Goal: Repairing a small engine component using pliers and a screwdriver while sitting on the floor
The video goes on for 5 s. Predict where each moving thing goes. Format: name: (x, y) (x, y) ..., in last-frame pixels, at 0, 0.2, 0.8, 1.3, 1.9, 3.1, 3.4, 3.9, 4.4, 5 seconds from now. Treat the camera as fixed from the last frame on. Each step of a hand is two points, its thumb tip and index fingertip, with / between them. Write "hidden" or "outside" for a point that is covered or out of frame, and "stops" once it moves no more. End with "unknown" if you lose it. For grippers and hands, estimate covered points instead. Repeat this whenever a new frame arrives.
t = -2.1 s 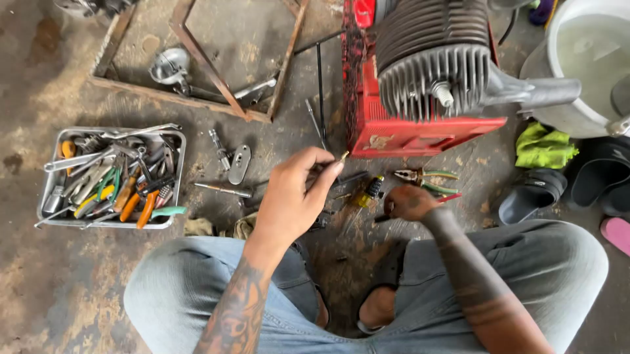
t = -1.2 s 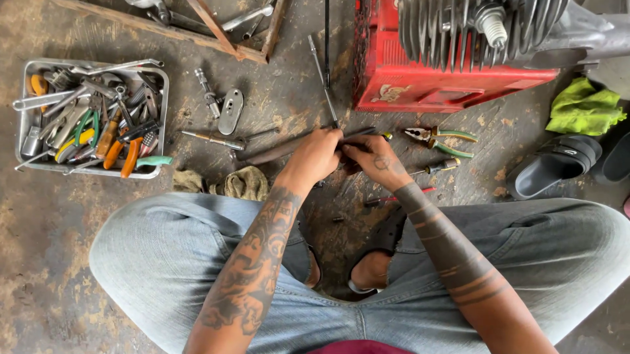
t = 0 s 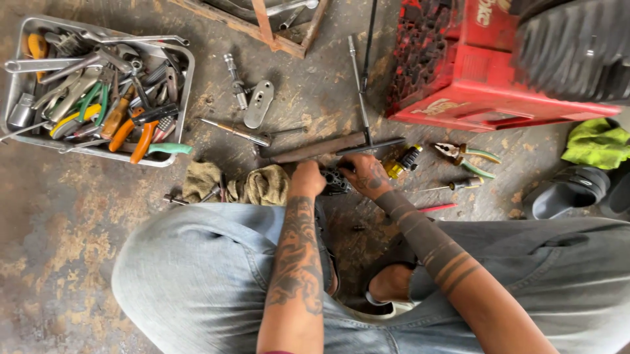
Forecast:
small brass jet tube: hidden hidden hidden hidden hidden (406, 119) (417, 116) (401, 145) (422, 167) (430, 176)
red-handled toothbrush: (427, 209) (427, 209) (427, 209) (427, 209) (427, 209) (405, 216) (392, 200) (475, 165) (497, 181) (516, 190)
left hand: (317, 177)/(314, 174) (321, 175)/(320, 169) (319, 175)/(319, 173) (316, 173)/(316, 173) (323, 161)/(323, 164) (393, 139)/(414, 130) (415, 137)/(416, 109) (390, 162)/(394, 151) (405, 179)/(408, 166) (412, 183)/(419, 181)
right hand: (342, 169)/(341, 165) (338, 170)/(337, 165) (338, 175)/(336, 171) (363, 166)/(361, 152) (365, 174)/(369, 167) (396, 212)/(401, 206) (389, 199)/(394, 188) (464, 166)/(450, 164) (482, 187)/(487, 179) (494, 187)/(503, 182)

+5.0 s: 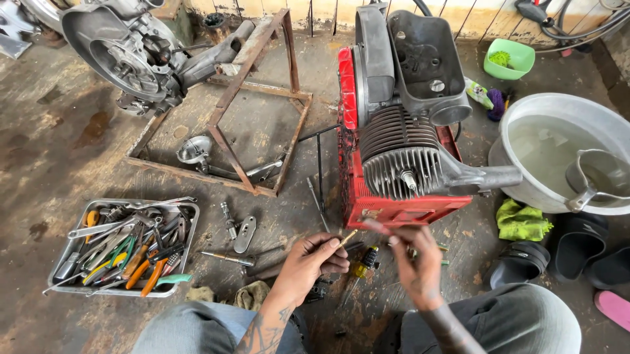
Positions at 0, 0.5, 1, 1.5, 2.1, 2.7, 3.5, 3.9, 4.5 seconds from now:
small brass jet tube: (348, 238) (348, 247) (354, 249) (349, 247) (344, 242) (352, 255) (346, 249) (351, 260) (355, 257)
red-handled toothbrush: (392, 235) (390, 252) (400, 242) (391, 253) (388, 253) (388, 256) (388, 264) (391, 257) (397, 251)
left hand: (335, 243)/(343, 243) (338, 250)/(346, 246) (339, 251)/(347, 246) (345, 257)/(345, 245) (343, 253)/(342, 230) (344, 256)/(344, 232) (341, 254)/(342, 229) (345, 258)/(346, 224) (354, 267)/(357, 235)
right hand: (392, 240)/(393, 235) (390, 256)/(392, 248) (402, 248)/(400, 242) (394, 257)/(393, 244) (396, 256)/(394, 245) (391, 256)/(389, 244) (390, 269)/(387, 257) (390, 261)/(389, 248) (400, 253)/(398, 242)

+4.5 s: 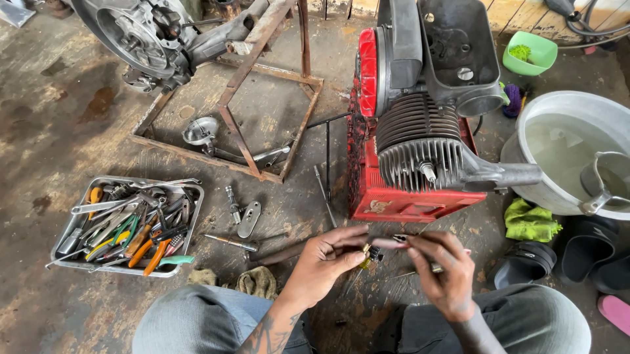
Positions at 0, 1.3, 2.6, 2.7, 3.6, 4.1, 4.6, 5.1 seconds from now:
left hand: (364, 261)/(368, 228) (362, 261)/(369, 244) (361, 259)/(369, 232) (362, 261)/(369, 230) (360, 257)/(363, 229) (361, 261)/(368, 235) (361, 261)/(368, 236) (359, 261)/(373, 235)
right hand: (411, 249)/(410, 238) (417, 257)/(414, 244) (411, 254)/(410, 241) (415, 252)/(414, 239) (421, 244)/(422, 232) (406, 257)/(405, 245) (423, 253)/(422, 238) (419, 249)/(418, 235)

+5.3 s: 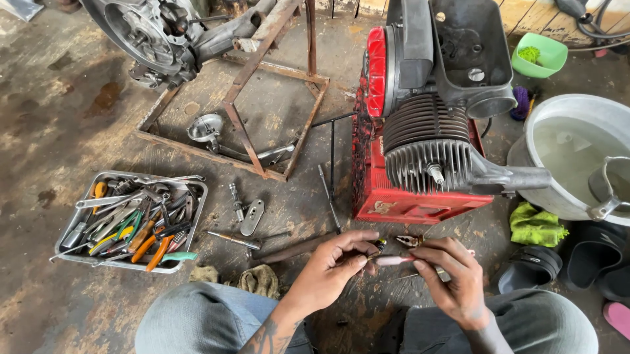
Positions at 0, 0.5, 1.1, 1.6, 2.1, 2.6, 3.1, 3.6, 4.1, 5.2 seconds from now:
small brass jet tube: (372, 257) (374, 260) (374, 253) (371, 252) (374, 247) (367, 247) (369, 247) (354, 240) (371, 249) (375, 250)
left hand: (360, 263)/(378, 236) (363, 265)/(380, 239) (367, 263)/(375, 237) (364, 273)/(377, 235) (365, 270)/(380, 238) (366, 265)/(375, 232) (366, 263)/(373, 241) (353, 248)/(350, 234) (362, 254)/(363, 245) (366, 260)/(370, 244)
right hand: (416, 265)/(413, 254) (422, 260)/(421, 248) (421, 259)/(421, 247) (418, 254)/(416, 240) (410, 263)/(409, 251) (421, 256)/(422, 244) (413, 258)/(411, 245) (401, 269)/(401, 257) (407, 268)/(407, 255) (416, 260)/(417, 245)

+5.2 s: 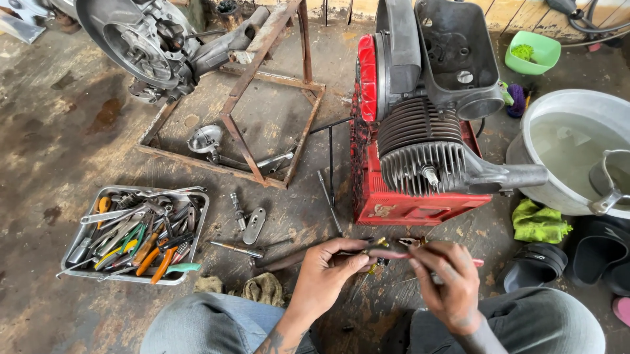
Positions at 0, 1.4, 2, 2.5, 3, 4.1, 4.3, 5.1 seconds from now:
small brass jet tube: (372, 252) (371, 249) (379, 299) (384, 318) stops
red-handled toothbrush: (409, 257) (426, 241) (422, 239) stops
left hand: (364, 262)/(367, 245) (359, 266)/(362, 251) (364, 312)/(362, 299) (373, 331)/(367, 315) (374, 329)/(366, 316) (374, 325)/(368, 321) (373, 324)/(369, 322) (365, 326)/(371, 327)
right hand: (413, 261)/(414, 246) (429, 247)/(432, 236) (426, 246)/(427, 236) (424, 244)/(425, 234) stops

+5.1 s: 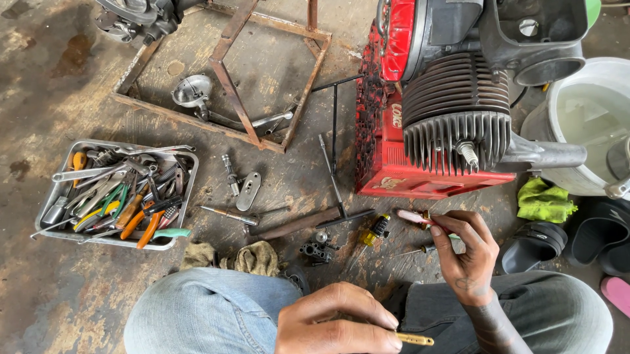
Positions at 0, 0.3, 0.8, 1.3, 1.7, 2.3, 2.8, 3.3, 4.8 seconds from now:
small brass jet tube: (413, 339) (413, 339) (413, 340) (413, 336) (404, 289) (380, 249) (380, 237) (374, 229) (376, 231)
red-handled toothbrush: (431, 223) (431, 222) (431, 223) (430, 222) (437, 227) (415, 251) (424, 211) (422, 231) (426, 225)
left hand: (388, 349)/(396, 350) (387, 350)/(393, 347) (388, 353)/(393, 351) (393, 344)/(392, 333) (382, 303)/(385, 290) (371, 251)/(374, 245) (371, 253)/(378, 237) (367, 240)/(376, 234) (367, 242)/(373, 237)
right hand: (434, 229)/(436, 217) (434, 229)/(436, 217) (434, 229)/(436, 218) (433, 229)/(435, 218) (441, 233)/(440, 221) (418, 255)/(423, 244) (427, 217)/(429, 208) (425, 238)/(427, 224) (427, 231)/(428, 219)

